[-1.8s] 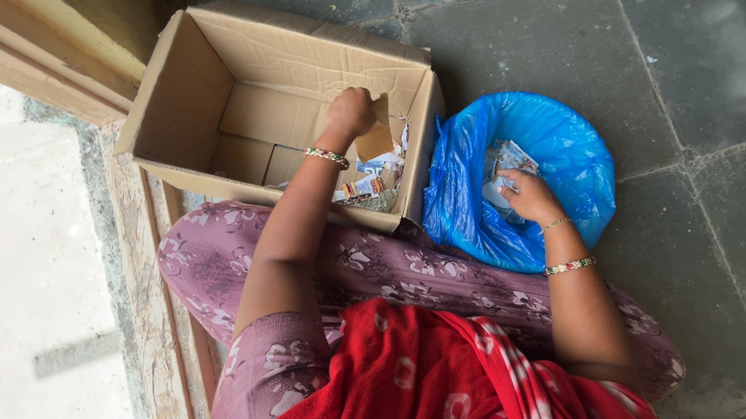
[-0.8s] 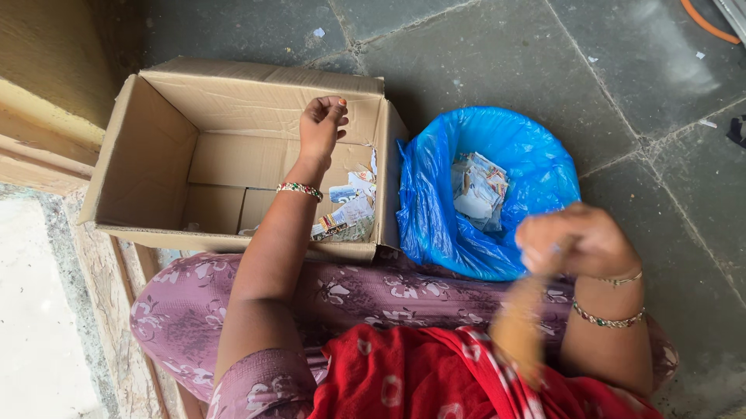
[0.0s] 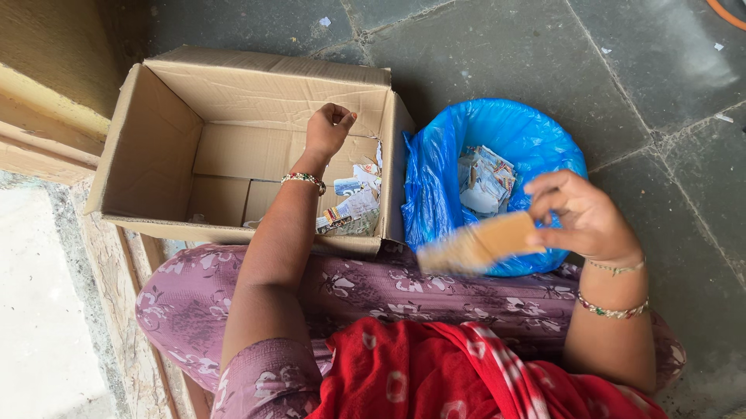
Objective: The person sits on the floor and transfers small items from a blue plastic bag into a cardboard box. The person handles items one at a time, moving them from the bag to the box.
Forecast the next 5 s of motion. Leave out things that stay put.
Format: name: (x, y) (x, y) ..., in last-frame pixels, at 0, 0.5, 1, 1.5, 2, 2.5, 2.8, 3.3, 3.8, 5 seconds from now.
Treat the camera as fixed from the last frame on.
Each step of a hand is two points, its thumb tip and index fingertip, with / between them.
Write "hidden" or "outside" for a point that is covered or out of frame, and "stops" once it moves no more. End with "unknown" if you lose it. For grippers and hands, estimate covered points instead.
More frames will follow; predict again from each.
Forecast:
brown cardboard piece: (480, 244) (502, 170) (483, 178) stops
blue and white paper scrap: (347, 186) (353, 160) (358, 133) (364, 105) (441, 152) (441, 156) (474, 151) hidden hidden hidden
left hand: (354, 115)/(348, 118) (370, 192)/(352, 181) (368, 197)/(354, 184) (359, 115)/(352, 107) (432, 160)/(430, 155) (431, 161)/(429, 162) (406, 112)/(406, 113) (378, 188)/(379, 165) (370, 193)/(365, 176) (435, 176)/(449, 156)
right hand: (533, 240)/(532, 190) (529, 170)/(540, 154) (489, 197)/(495, 185) (479, 198)/(485, 184) (460, 186)/(468, 160) (453, 191)/(447, 164) (501, 171)/(485, 157) (498, 178)/(480, 174) (491, 177)/(475, 172) (481, 182)/(459, 155)

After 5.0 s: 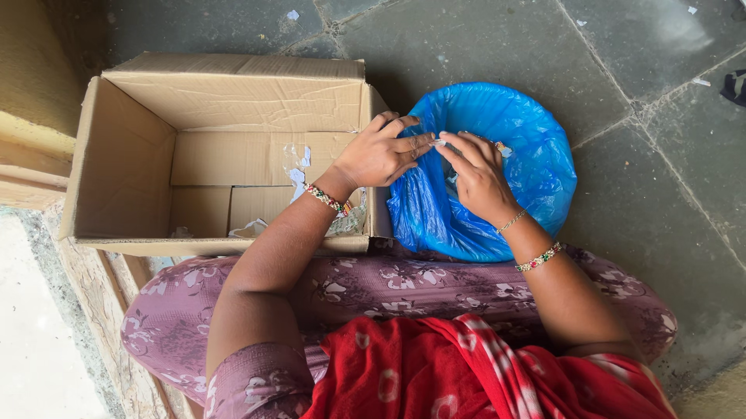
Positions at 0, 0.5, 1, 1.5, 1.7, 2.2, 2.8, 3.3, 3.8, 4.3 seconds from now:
pointed red paper scrap: hidden (351, 163) (354, 151) (335, 97) (393, 94) (433, 149) hidden hidden hidden hidden
left hand: (416, 167)/(429, 146) (334, 111)/(324, 106) (368, 177)/(361, 167) (332, 105)/(334, 105) (370, 120)/(382, 110) (406, 158)/(426, 154) (355, 189)/(341, 159) (361, 185)/(355, 175) (362, 203)/(364, 179) (361, 202)/(346, 186)
right hand: (464, 170)/(439, 144) (492, 159)/(475, 145) (483, 162)/(465, 148) (479, 161)/(462, 147) (476, 163)/(457, 147) (461, 180)/(440, 158) (463, 187)/(451, 167) (457, 190)/(445, 173) stops

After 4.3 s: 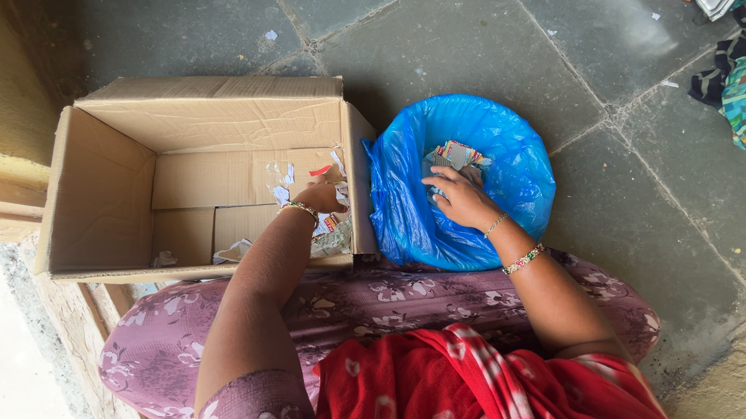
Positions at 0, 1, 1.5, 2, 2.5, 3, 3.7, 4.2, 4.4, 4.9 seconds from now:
curved white paper strip: hidden hidden hidden hidden hidden (361, 134) (455, 164) hidden hidden hidden
rounded red and white paper scrap: hidden hidden hidden hidden hidden (350, 155) (420, 145) (432, 167) (430, 164) (437, 168)
left hand: (347, 213)/(331, 198) (326, 142)/(315, 138) (379, 145)/(387, 120) (333, 154)/(322, 138) (322, 161)/(317, 148) (361, 145)/(351, 130) (415, 153)/(421, 135) (421, 171)/(434, 123) (419, 165)/(436, 115) (391, 155)/(398, 125)
right hand: (437, 200)/(426, 184) (435, 200)/(425, 185) (434, 198)/(426, 183) (440, 196)/(430, 182) (440, 201)/(430, 185) (420, 197)/(421, 155) (476, 170)/(469, 150) (448, 185)/(438, 169) (450, 188)/(441, 174) (456, 184)/(446, 174)

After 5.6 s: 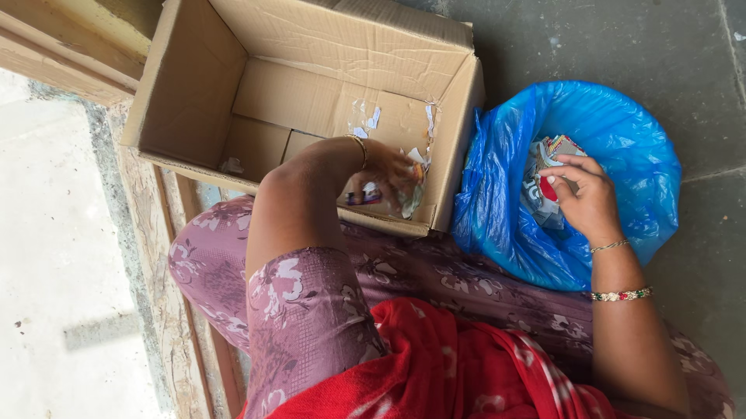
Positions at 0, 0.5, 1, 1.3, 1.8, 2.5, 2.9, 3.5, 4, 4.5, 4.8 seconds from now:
purple printed carton scrap: (364, 198) (415, 112) (518, 100) (543, 156) (539, 145) hidden hidden hidden hidden hidden hidden
blue and orange carton strip: (410, 172) (413, 101) (486, 116) (516, 173) (519, 169) (523, 145) (531, 150) (550, 146) (559, 178) stops
crumpled pale green paper: (410, 200) (410, 200) (410, 200) (410, 200) (410, 200) (410, 200) (410, 200) (410, 200) (410, 200) (426, 131) (457, 134)
left hand: (351, 199)/(395, 213) (410, 114)/(413, 97) (515, 102)/(508, 98) (541, 162)/(538, 157) (534, 163)/(538, 148) (526, 145)/(537, 120) (535, 148)/(549, 123) (521, 122)/(531, 90) (440, 84)/(435, 88) (420, 122)/(425, 116) (436, 86)/(439, 75)
right hand: (555, 180)/(544, 170) (542, 182)/(534, 172) (528, 183)/(536, 165) (549, 180)/(572, 139) (550, 170)/(551, 158) (573, 170)/(583, 155) (547, 173)/(545, 166) (574, 171)/(573, 165) (578, 194)/(576, 193) (569, 192)/(565, 186) (566, 186)/(566, 178)

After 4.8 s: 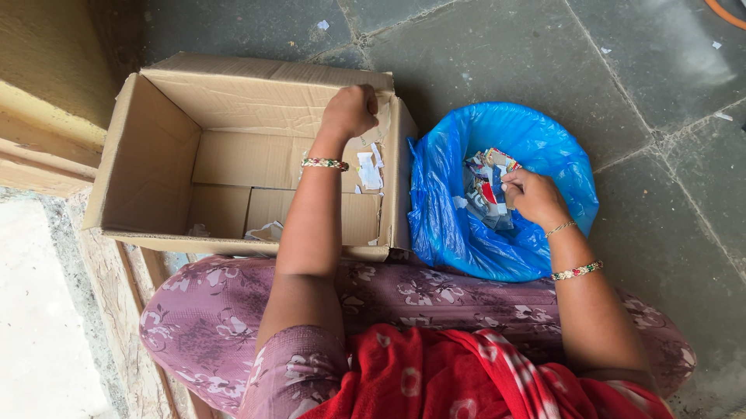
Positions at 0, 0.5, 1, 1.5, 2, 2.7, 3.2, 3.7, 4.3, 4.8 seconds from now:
crumpled pale green paper: (399, 160) (463, 155) (475, 160) (497, 161) (505, 177) hidden hidden hidden hidden hidden
white and yellow paper scrap: (369, 171) (369, 171) (369, 171) (369, 171) (369, 171) (372, 170) (438, 102) (473, 165) (482, 200) (482, 200)
left hand: (370, 121)/(371, 111) (458, 156)/(473, 132) (460, 160)/(474, 133) (437, 119)/(440, 101) (381, 102)/(377, 99) (367, 157)/(368, 150) (419, 111)/(427, 97) (450, 170)/(463, 156) (348, 147)/(314, 131) (333, 152)/(326, 150)
right hand: (506, 187)/(505, 180) (496, 171)/(505, 144) (499, 170)/(503, 155) (530, 163)/(537, 148) (467, 204)/(467, 193) (490, 186)/(490, 175) (482, 177)/(492, 149) (488, 170)/(488, 161) (489, 183)/(493, 173) (485, 184)/(489, 174)

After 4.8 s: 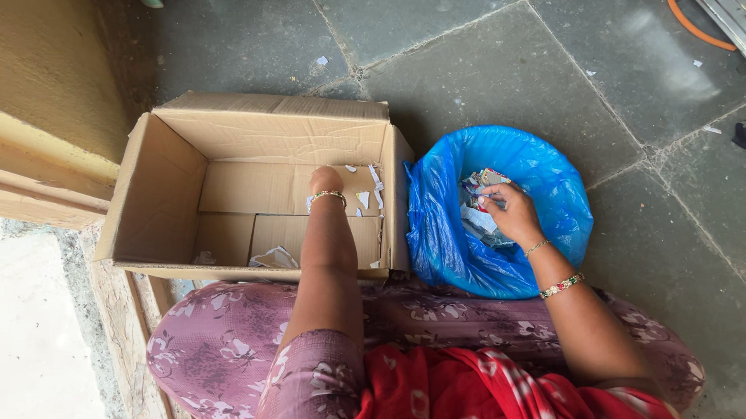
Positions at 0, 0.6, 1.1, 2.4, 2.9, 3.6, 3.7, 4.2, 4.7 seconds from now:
white label strip with red mark: hidden (364, 164) (459, 182) (477, 195) stops
torn lavender paper: hidden (355, 172) (407, 200) (425, 195) stops
clear plastic scrap: hidden hidden hidden (452, 171) (465, 183) (469, 183) (468, 179) (469, 177) (497, 189)
left hand: (333, 175)/(327, 173) (386, 145)/(377, 142) (452, 184)/(455, 183) (454, 162)/(455, 161) (454, 164)/(453, 164) (456, 172)/(458, 166) (456, 169)/(457, 167) (454, 162)/(451, 162) (427, 188)/(446, 153)
right hand: (481, 201)/(485, 192) (474, 201)/(478, 193) (478, 196)/(475, 190) (469, 202)/(461, 185) (485, 190)/(487, 174) (487, 185)/(483, 179) (486, 185)/(483, 179) (490, 182)/(487, 181) (503, 191)/(504, 185)

